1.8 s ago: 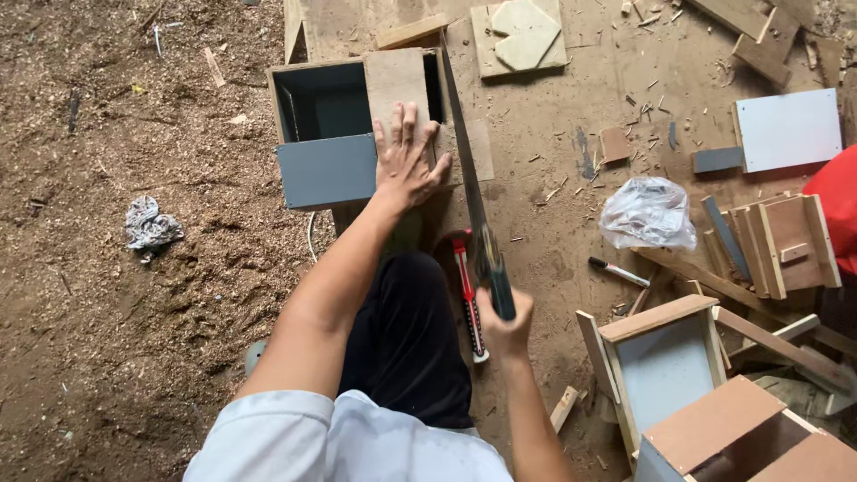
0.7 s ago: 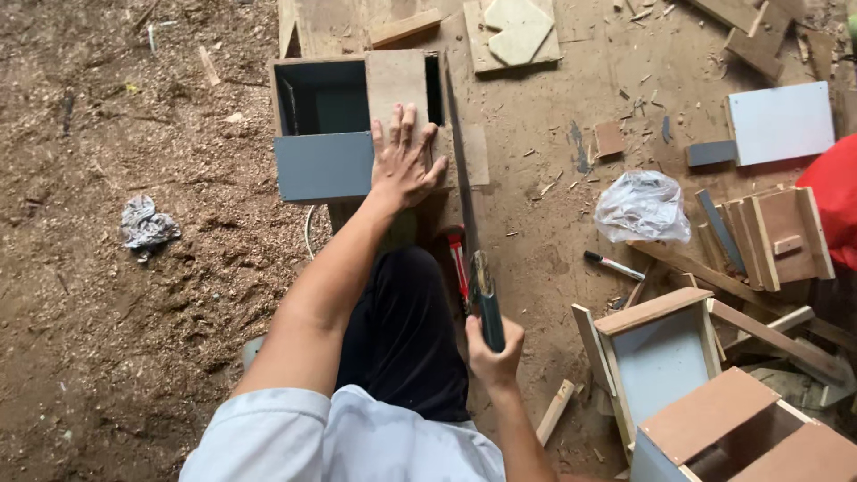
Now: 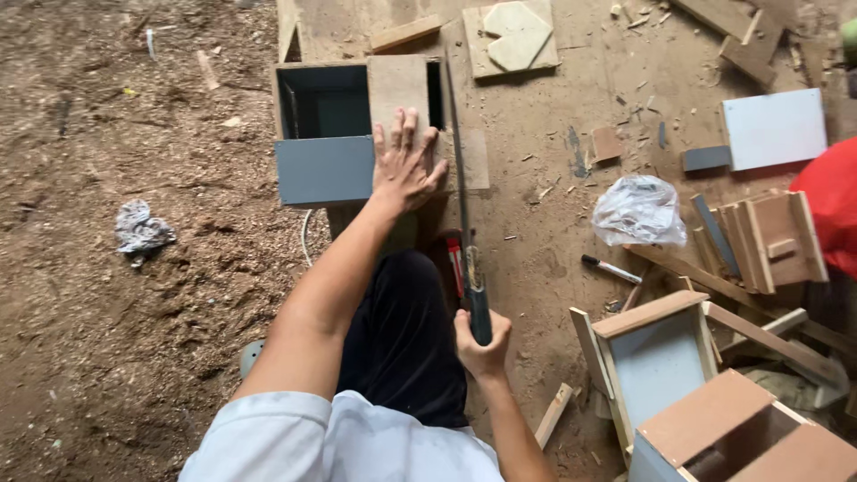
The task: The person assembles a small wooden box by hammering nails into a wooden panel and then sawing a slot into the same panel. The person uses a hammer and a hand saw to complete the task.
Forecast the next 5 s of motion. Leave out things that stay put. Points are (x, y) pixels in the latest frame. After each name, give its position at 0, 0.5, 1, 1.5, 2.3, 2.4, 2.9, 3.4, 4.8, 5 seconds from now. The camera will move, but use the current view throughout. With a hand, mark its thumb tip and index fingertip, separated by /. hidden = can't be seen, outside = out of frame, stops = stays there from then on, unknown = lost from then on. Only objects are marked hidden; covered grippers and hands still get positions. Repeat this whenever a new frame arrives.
hand saw with dark green handle: (463, 204) (472, 193) (471, 163) (469, 154) (470, 184) (474, 219) (473, 221) (472, 214) (471, 176) (469, 207)
right hand: (465, 306)/(469, 321) (473, 276)/(479, 297) (472, 248)/(477, 265) (472, 238)/(481, 260) (472, 277)/(482, 301) (481, 317)/(487, 339) (476, 315)/(483, 336) (475, 316)/(481, 339) (471, 262)/(473, 280) (469, 312)/(473, 331)

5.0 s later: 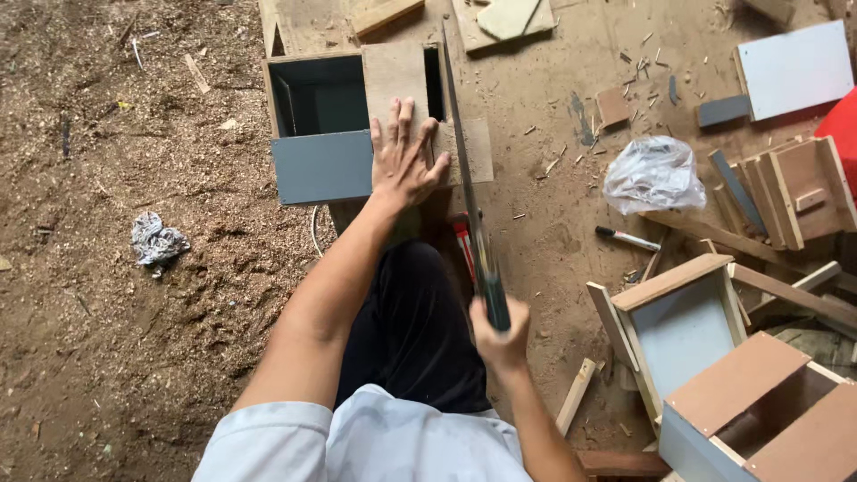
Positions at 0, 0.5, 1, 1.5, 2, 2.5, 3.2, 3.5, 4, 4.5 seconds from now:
hand saw with dark green handle: (469, 190) (465, 153) (462, 159) (464, 143) (463, 157) (468, 186) (467, 134) (471, 203) (473, 220) (473, 209)
right hand: (477, 299)/(483, 318) (473, 261)/(481, 283) (474, 257)/(483, 279) (479, 247)/(486, 267) (476, 266)/(483, 286) (480, 291)/(485, 307) (469, 251)/(475, 271) (473, 303)/(482, 323) (475, 323)/(482, 341) (476, 315)/(481, 333)

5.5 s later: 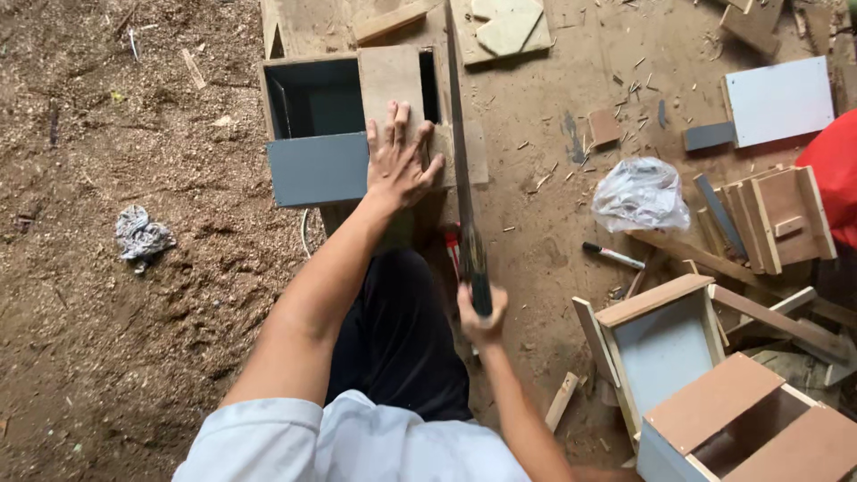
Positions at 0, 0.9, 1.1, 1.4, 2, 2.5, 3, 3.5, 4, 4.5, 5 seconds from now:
hand saw with dark green handle: (463, 174) (461, 161) (468, 229) (457, 150) (462, 143) (464, 155) (467, 183) (470, 207) (475, 236) (462, 142) (461, 146)
right hand: (462, 292)/(467, 308) (462, 283)/(474, 303) (471, 326)/(478, 342) (465, 269)/(471, 287) (465, 255)/(472, 276) (459, 266)/(463, 285) (468, 289)/(475, 312) (472, 319)/(477, 338) (478, 344)/(481, 363) (472, 227)/(479, 247) (470, 243)/(476, 261)

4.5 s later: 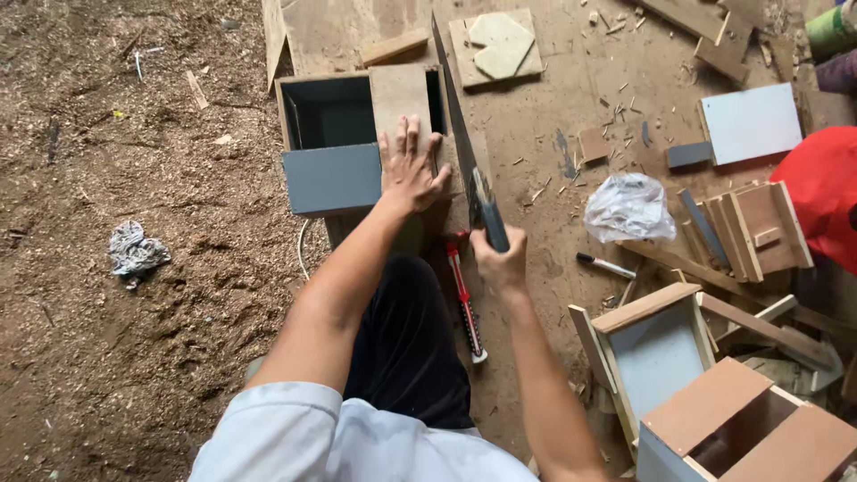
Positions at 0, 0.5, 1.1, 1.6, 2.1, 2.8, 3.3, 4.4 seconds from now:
hand saw with dark green handle: (465, 145) (463, 149) (466, 153) (468, 152) (466, 141) (469, 150) (469, 155) (473, 163)
right hand: (473, 226)/(480, 245) (471, 242)/(477, 260) (475, 263)/(481, 282) (471, 243)/(478, 263) (471, 227)/(477, 244) (474, 249)/(481, 267) (473, 242)/(476, 259) (474, 262)/(475, 283)

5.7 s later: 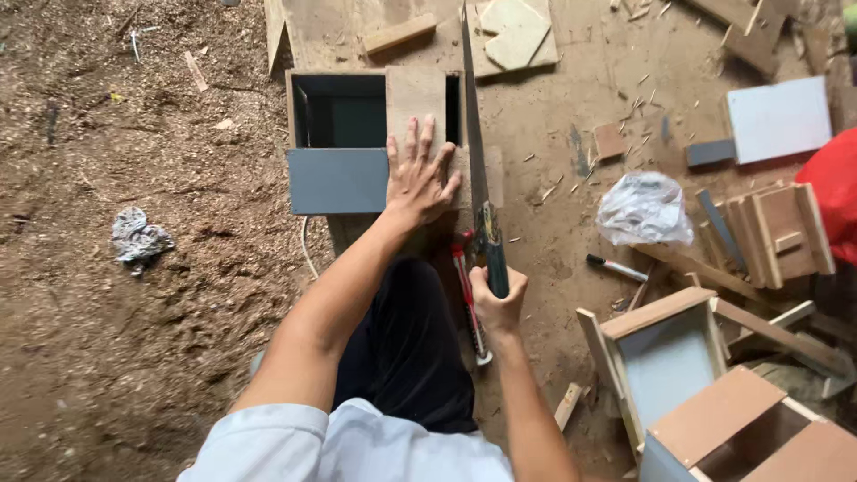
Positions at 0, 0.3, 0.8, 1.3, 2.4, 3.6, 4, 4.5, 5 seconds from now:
hand saw with dark green handle: (479, 167) (488, 235) (494, 188) (495, 169) (500, 214) (553, 136) (540, 151) (531, 146) (531, 146)
red claw hammer: (470, 297) (470, 297) (470, 297) (470, 297) (470, 297) (470, 297) (470, 297) (512, 289) (581, 266)
left hand: (459, 177)/(450, 146) (460, 177)/(450, 144) (460, 181)/(453, 151) (460, 179)/(453, 149) (452, 162)/(441, 127) (453, 167)/(443, 150) (462, 214)/(452, 144) (463, 213)/(454, 126) (454, 214)/(451, 134)
right hand: (480, 267)/(483, 288) (488, 343)/(493, 359) (476, 293)/(481, 310) (473, 256)/(475, 273) (485, 296)/(490, 315) (522, 226)/(521, 241) (487, 244)/(513, 226) (474, 282)/(485, 270) (520, 245)/(522, 237)

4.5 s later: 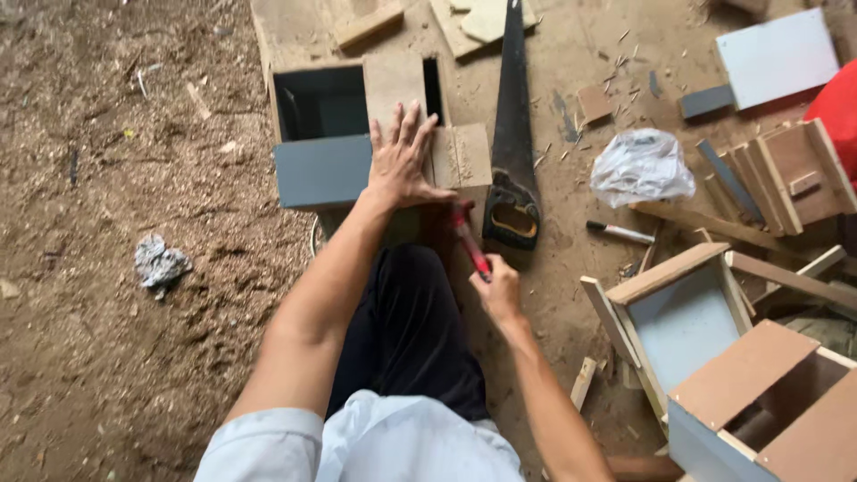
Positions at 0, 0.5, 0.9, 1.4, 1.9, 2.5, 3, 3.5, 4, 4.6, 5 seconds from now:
red claw hammer: (479, 261) (484, 205) (460, 187) (457, 186) (304, 159) (376, 153) (371, 162) (343, 175) (333, 223) (353, 186) (431, 186)
left hand: (451, 200)/(432, 114) (442, 202)/(431, 122) (451, 201)/(429, 126) (439, 218)/(422, 122) (438, 208)/(410, 113) stops
right hand: (471, 270)/(482, 257) (509, 226)/(511, 218) (510, 221)/(512, 223) (499, 228)/(500, 228) (469, 220)/(477, 223) (481, 186)/(486, 194) (469, 192)/(475, 203) (494, 214)/(492, 221) (477, 247)/(486, 257) (497, 225)/(498, 230) (505, 220)/(506, 228)

